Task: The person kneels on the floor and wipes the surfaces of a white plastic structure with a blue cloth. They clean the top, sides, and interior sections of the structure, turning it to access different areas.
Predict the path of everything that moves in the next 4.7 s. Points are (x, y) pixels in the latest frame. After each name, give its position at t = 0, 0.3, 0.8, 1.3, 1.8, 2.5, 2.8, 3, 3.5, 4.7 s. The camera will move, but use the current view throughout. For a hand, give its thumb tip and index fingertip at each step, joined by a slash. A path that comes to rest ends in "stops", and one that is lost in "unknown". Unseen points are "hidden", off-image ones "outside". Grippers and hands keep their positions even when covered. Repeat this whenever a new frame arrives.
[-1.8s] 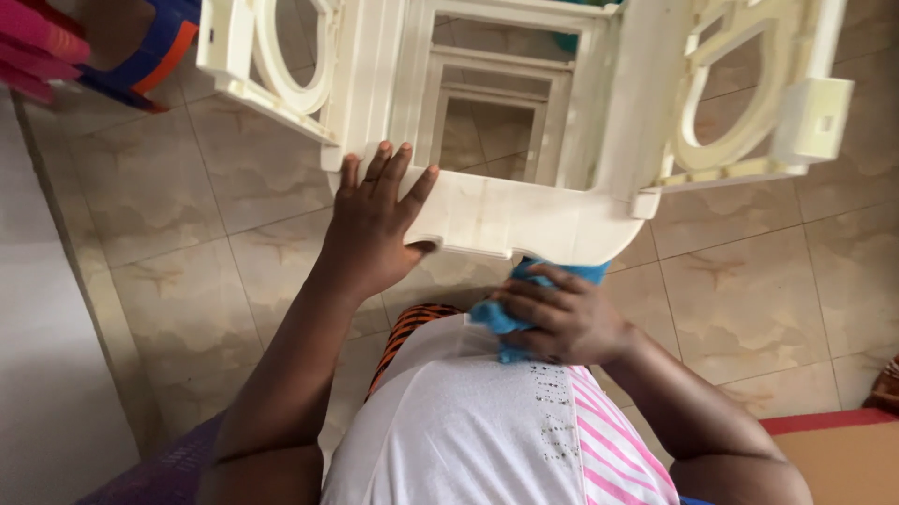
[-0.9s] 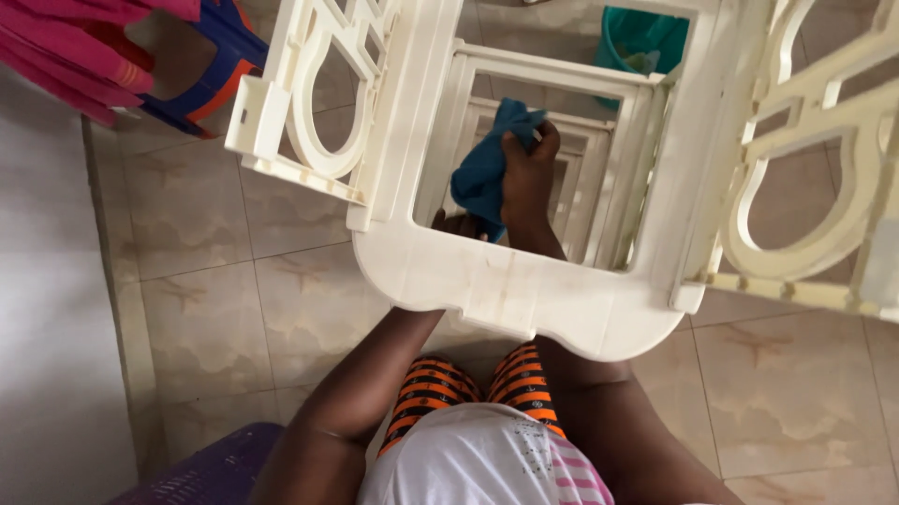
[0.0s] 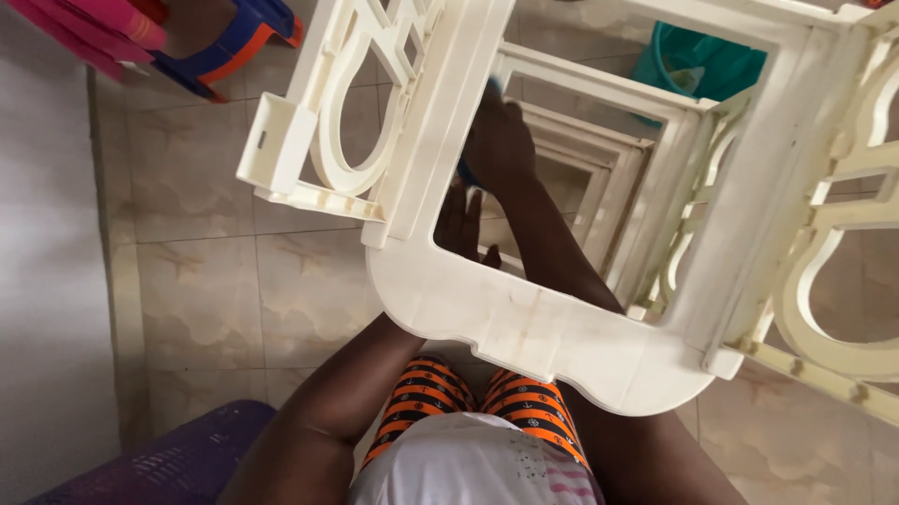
blue cloth: (480, 129) (492, 138) (510, 128) (497, 104) (494, 220) (484, 163) (495, 244) (509, 244) (545, 245) (624, 349)
white plastic tiered rack: (569, 175) (569, 175) (569, 175) (569, 175) (569, 175) (569, 175) (569, 175) (569, 175) (585, 195) (586, 197)
left hand: (499, 264)/(478, 209) (485, 314)/(480, 277) (488, 296)/(480, 254) (499, 260)/(468, 267) (503, 261)/(477, 263) (500, 266)/(470, 268) (505, 286)/(484, 280) (519, 379)/(540, 292) (548, 387)/(558, 275) (537, 326)/(581, 282)
right hand: (469, 130)/(466, 109) (484, 137)/(481, 121) (479, 158)/(481, 132) (491, 73)/(499, 64) (471, 138)/(474, 136) (440, 139)/(446, 123) (453, 238)/(457, 224) (461, 261)/(466, 247) (473, 267)/(473, 256) (628, 337)/(653, 319)

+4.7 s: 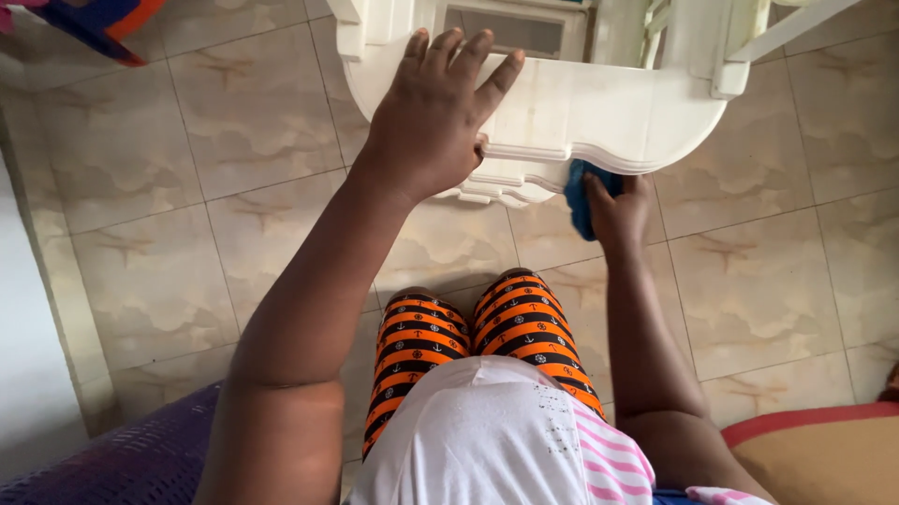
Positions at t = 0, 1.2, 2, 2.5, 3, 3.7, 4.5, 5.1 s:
blue cloth: (587, 194) (586, 177) (573, 175) (582, 174) (629, 120) (555, 164) (572, 130) (572, 110)
white plastic tiered rack: (527, 77) (527, 62) (519, 63) (525, 60) (521, 69) (523, 50) (528, 33) (544, 43)
left hand: (484, 134)/(512, 52) (485, 118)/(522, 36) (472, 107)/(492, 59) (449, 155)/(462, 129) (469, 126)/(485, 73) (486, 91)/(496, 25) (479, 71)/(497, 6) (503, 185)/(503, 154)
right hand: (588, 178)/(609, 155) (616, 149)/(635, 136) (601, 153)/(617, 141) (612, 148)/(624, 135) (663, 96)/(672, 70) (491, 166)/(494, 157) (582, 124)/(578, 115) (559, 126)/(563, 109)

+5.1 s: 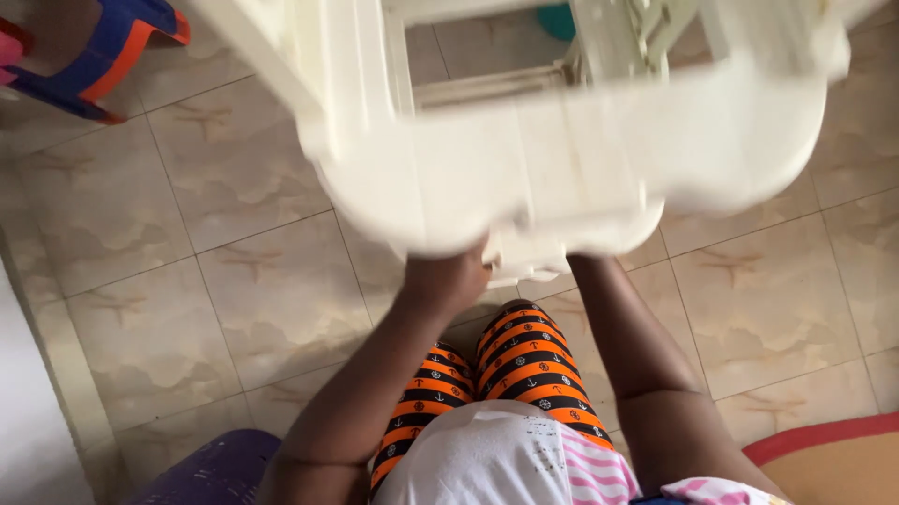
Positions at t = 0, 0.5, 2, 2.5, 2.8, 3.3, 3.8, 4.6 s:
blue cloth: (560, 150) (559, 131) (553, 79) (550, 127) (539, 69) (550, 115) (542, 94) (548, 121)
white plastic tiered rack: (527, 119) (508, 124) (499, 70) stops
left hand: (494, 252)/(492, 219) (501, 283)/(493, 231) (507, 126)/(469, 67) (509, 111)/(456, 63) (507, 114)/(460, 62) (508, 115)/(454, 60) (522, 163)/(489, 108) (518, 110)/(482, 53)
right hand: (548, 171)/(551, 152) (546, 153)/(563, 132) (537, 92)/(547, 63) (539, 151)/(548, 117) (532, 90)/(539, 56) (536, 140)/(550, 107) (529, 96)/(541, 68) (529, 139)/(540, 110)

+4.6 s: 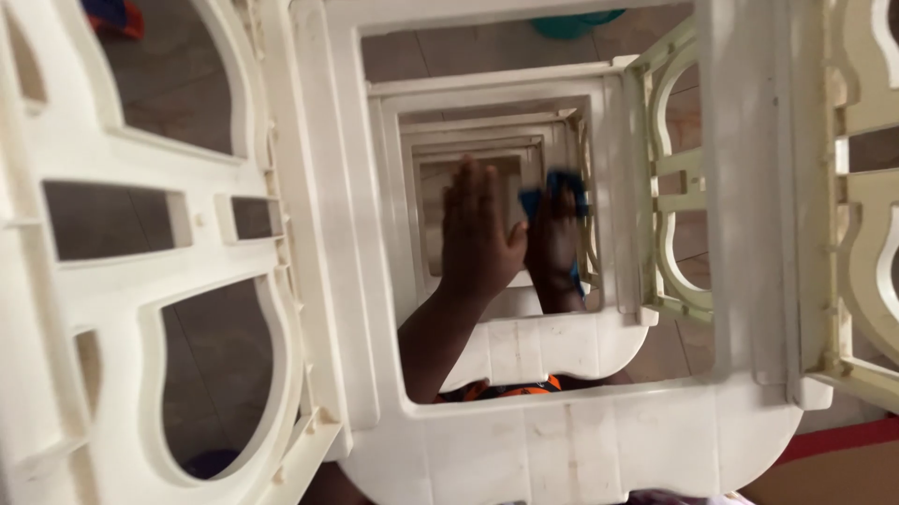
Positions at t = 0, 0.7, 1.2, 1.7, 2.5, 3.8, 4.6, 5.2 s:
blue cloth: (556, 199) (552, 141) (555, 178) (546, 134) (493, 120) (416, 134) (421, 151) (399, 152)
left hand: (523, 223)/(487, 168) (519, 221)/(487, 169) (516, 218)/(475, 165) (540, 231)/(519, 246) (531, 223)/(510, 239) stops
right hand: (534, 215)/(549, 186) (540, 168)/(559, 132) (544, 198)/(559, 163) (528, 142)/(528, 121) (491, 139)/(494, 117) (406, 159)/(389, 145) (383, 161)/(379, 129) (392, 183)/(380, 162)

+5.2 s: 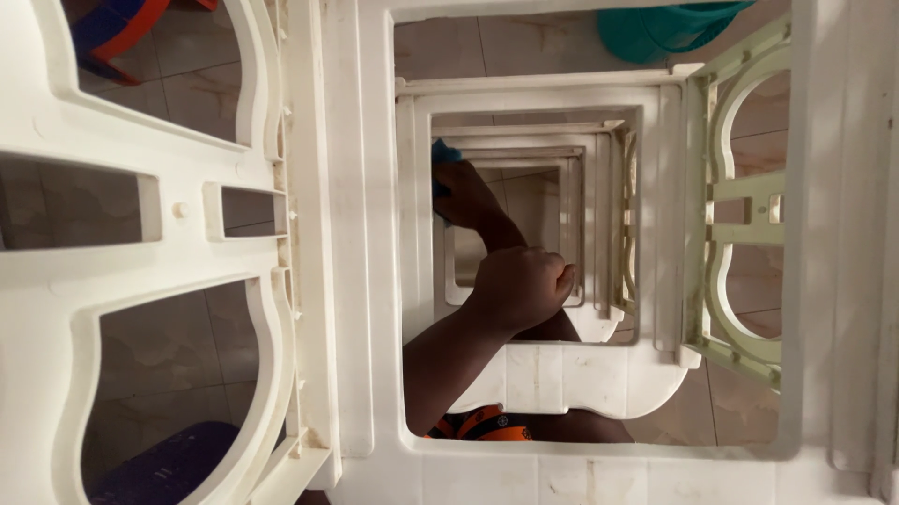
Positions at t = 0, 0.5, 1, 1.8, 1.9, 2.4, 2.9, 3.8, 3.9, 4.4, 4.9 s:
blue cloth: (444, 166) (479, 146) (461, 234) (519, 364) (580, 381) (572, 389) (614, 453) (552, 399) (565, 405) (604, 417) (610, 385)
white plastic tiered rack: (534, 227) (534, 227) (534, 227) (534, 227) (534, 227) (561, 256) (583, 238) (577, 236) (574, 234) (565, 219) (558, 211)
left hand: (574, 270)/(548, 285) (568, 270)/(541, 284) (571, 271)/(549, 281) (571, 303)/(549, 313) (580, 322)/(545, 333) (521, 476)/(510, 472) (518, 449)/(539, 432) (503, 438)/(564, 387) (502, 440)/(561, 384) (512, 384)/(562, 329) (508, 369)/(558, 312)
right hand: (432, 196)/(423, 173) (464, 168)/(479, 139) (452, 224)/(439, 197) (508, 423)/(507, 390) (525, 432)/(526, 398) (467, 431)/(465, 397) (573, 388)/(595, 363) (469, 391)/(475, 362) (488, 392)/(487, 370) (539, 404)/(530, 380) (591, 394)/(590, 373)

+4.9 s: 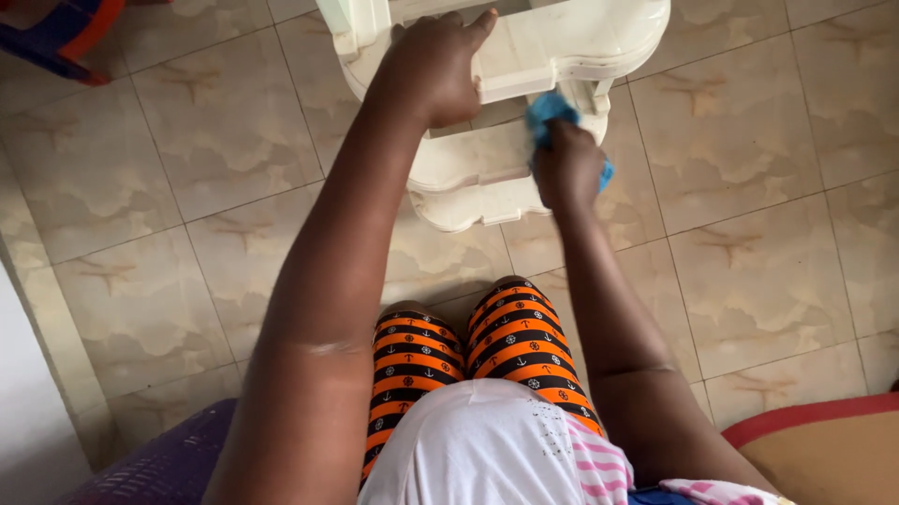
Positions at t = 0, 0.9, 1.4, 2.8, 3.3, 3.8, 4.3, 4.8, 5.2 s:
blue cloth: (562, 135) (542, 180) (505, 189) (463, 212) (494, 208) (544, 138) (527, 104) (511, 71) (512, 75)
white plastic tiered rack: (499, 53) (487, 70) (499, 75) (496, 75) (502, 71) (512, 86) (506, 95) (508, 103) (507, 115)
left hand: (462, 81)/(488, 6) (445, 111)/(467, 40) (461, 107)/(464, 42) (436, 53)/(449, 29) (445, 48)/(452, 34) (456, 88)/(468, 28) (457, 90)/(465, 31) (459, 86)/(470, 30) (450, 101)/(460, 39)
right hand: (548, 148)/(544, 132) (510, 209)/(500, 170) (494, 187)/(496, 150) (476, 232)/(467, 229) (494, 235)/(492, 225) (513, 154)/(528, 132) (553, 100)/(522, 80) (546, 108)/(520, 89) (545, 99)/(524, 79)

